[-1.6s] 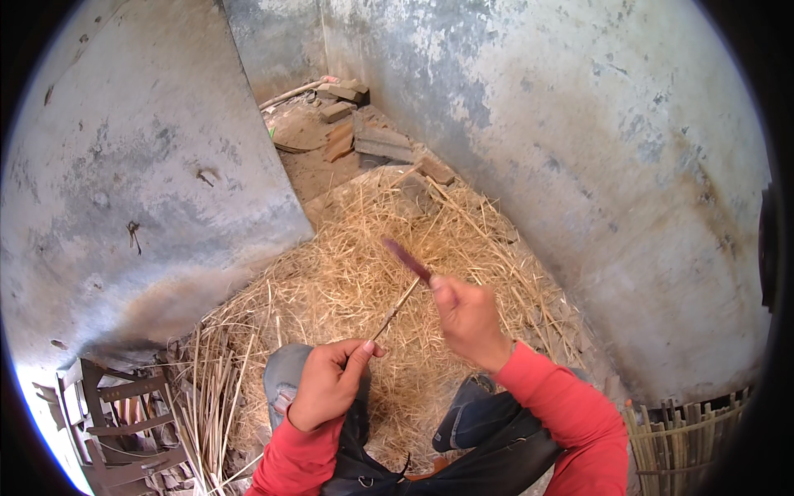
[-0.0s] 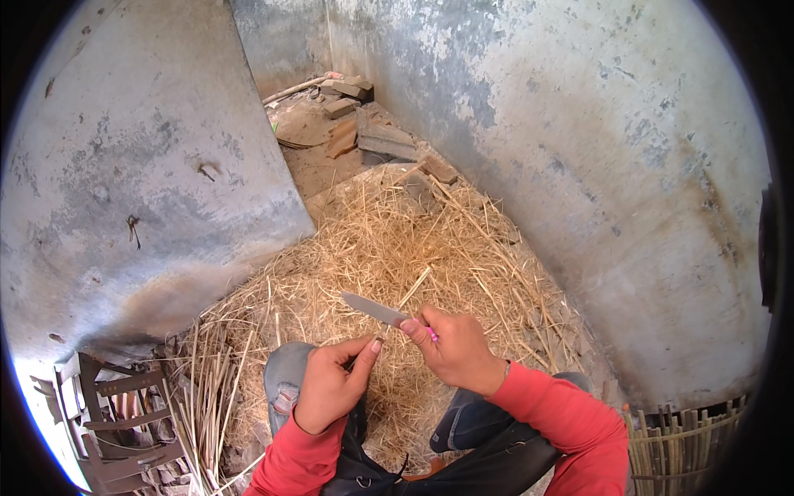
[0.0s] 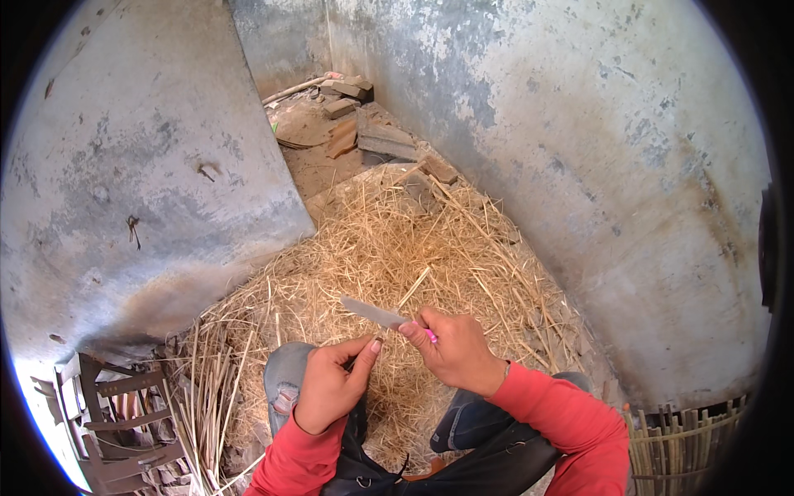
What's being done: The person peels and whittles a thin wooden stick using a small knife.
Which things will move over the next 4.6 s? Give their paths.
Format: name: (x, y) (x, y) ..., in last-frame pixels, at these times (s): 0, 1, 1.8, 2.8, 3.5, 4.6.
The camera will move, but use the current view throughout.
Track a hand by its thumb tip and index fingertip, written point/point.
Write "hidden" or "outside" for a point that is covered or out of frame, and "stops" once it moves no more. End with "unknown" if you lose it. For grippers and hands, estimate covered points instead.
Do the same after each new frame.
small knife with pink handle: (397, 321) (416, 306) (450, 262) (426, 272) (437, 271) (425, 273)
right hand: (403, 325)/(428, 336) (419, 316)/(435, 327) (459, 272)/(460, 296) (436, 276)/(446, 297) (445, 282)/(450, 301) (426, 285)/(432, 292)

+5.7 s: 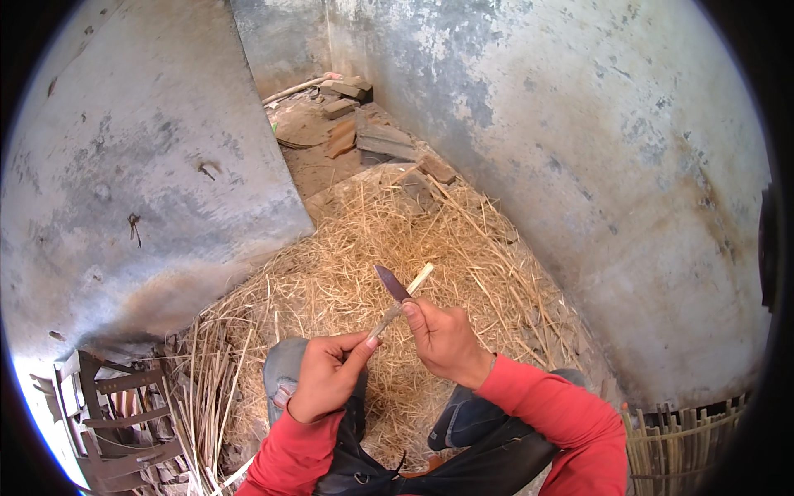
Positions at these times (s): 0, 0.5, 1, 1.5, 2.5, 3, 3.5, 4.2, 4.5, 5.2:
small knife with pink handle: (403, 296) (441, 268) (431, 267) (421, 277) (407, 293) (479, 302) (520, 358) (508, 362) (503, 365) (494, 369)
long thin wooden stick: (354, 357) (358, 351) (357, 354) (354, 356) (321, 425) (328, 408) (353, 427) stops
left hand: (373, 343)/(380, 343) (376, 343)/(374, 336) (375, 342)/(369, 335) (370, 349)/(367, 342) (276, 473)/(273, 457) (278, 463)/(270, 471) (302, 452)/(295, 451) (313, 443)/(310, 436) stops
right hand: (407, 306)/(412, 317) (437, 282)/(434, 308) (433, 280)/(440, 294) (425, 290)/(431, 304) (415, 307)/(424, 319) (486, 318)/(491, 331) (524, 368)/(521, 386) (510, 374)/(506, 386) (507, 376)/(505, 388) (503, 375)/(501, 402)

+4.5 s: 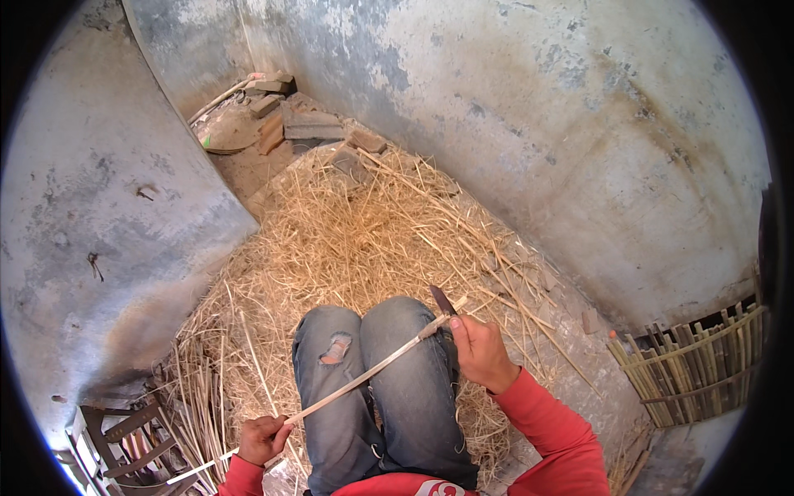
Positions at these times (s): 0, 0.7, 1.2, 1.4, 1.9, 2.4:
small knife with pink handle: (449, 310) (442, 316) (456, 305) (444, 315) (437, 320) (475, 296)
right hand: (455, 320)/(459, 334) (452, 320)/(459, 349) (457, 316)/(455, 330) (448, 322)/(450, 338) (444, 318)/(450, 346) (476, 305)/(470, 324)

